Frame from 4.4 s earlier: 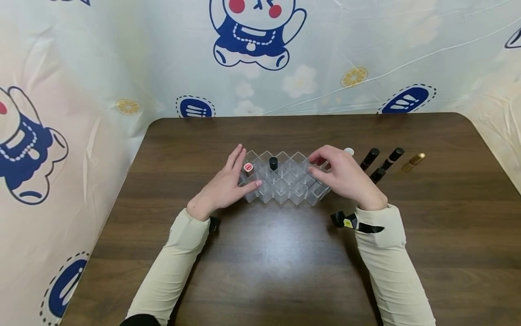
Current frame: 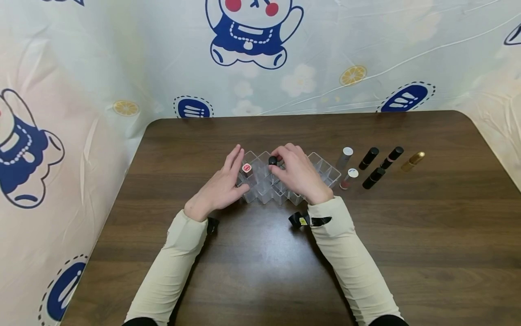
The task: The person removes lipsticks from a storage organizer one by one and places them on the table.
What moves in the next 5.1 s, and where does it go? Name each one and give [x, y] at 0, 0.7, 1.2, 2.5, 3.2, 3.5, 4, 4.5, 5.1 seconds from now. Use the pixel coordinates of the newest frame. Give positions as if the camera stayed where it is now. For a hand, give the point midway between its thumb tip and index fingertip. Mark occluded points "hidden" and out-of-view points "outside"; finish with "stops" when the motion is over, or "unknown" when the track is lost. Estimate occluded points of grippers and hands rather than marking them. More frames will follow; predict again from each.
right hand: [263, 163] [263, 161] [264, 161] [266, 157] [266, 153] [266, 152] [267, 151] [270, 152] [272, 153]

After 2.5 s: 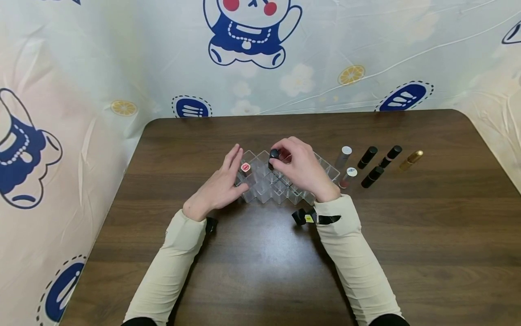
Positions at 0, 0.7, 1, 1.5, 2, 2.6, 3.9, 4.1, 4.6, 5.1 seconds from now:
black lipstick tube: [273, 158] [274, 157] [274, 156] [275, 155] [277, 155] [279, 157] [310, 153] [320, 151] [353, 148] [377, 146]
right hand: [264, 156] [264, 153] [265, 152] [266, 151] [268, 151] [270, 153] [306, 147] [316, 144] [351, 139] [376, 137]

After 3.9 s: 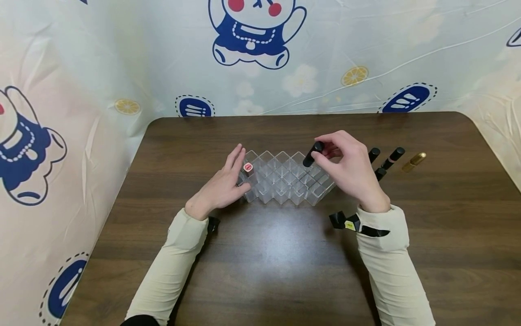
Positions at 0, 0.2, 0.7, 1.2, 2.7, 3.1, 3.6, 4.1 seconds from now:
black lipstick tube: [313, 154] [323, 152] [356, 150] [381, 148] [410, 159] [409, 164] [404, 168] [401, 174]
right hand: [309, 148] [320, 146] [354, 141] [379, 139] [410, 152] [408, 157] [403, 163] [399, 168]

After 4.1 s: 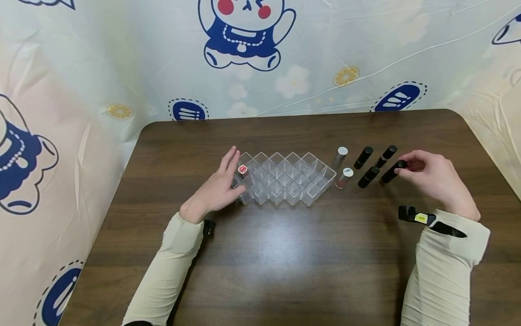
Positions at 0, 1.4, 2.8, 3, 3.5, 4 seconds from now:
right hand: [391, 166] [390, 170] [388, 147] [378, 145] [341, 148] [298, 159]

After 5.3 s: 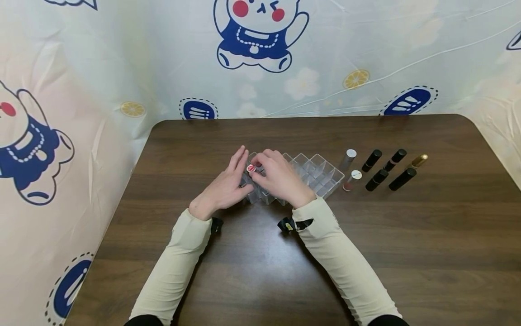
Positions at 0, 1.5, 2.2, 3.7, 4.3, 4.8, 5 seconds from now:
brown lipstick with red-and-white end label: [251, 172] [252, 171] [251, 169] [253, 163] [261, 160] [275, 159] [281, 159]
right hand: [244, 170] [243, 171] [242, 168] [244, 156] [253, 154] [267, 153] [275, 153]

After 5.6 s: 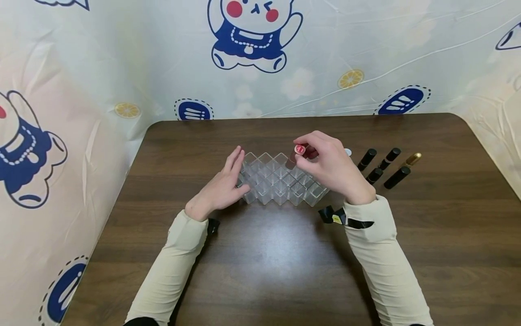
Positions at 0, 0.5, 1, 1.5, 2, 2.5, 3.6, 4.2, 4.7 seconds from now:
brown lipstick with red-and-white end label: [295, 158] [313, 157] [332, 158] [355, 156] [380, 156] [412, 157] [432, 170] [422, 176] [420, 177]
right hand: [290, 151] [310, 151] [329, 150] [354, 150] [382, 147] [415, 149] [434, 164] [422, 170] [420, 172]

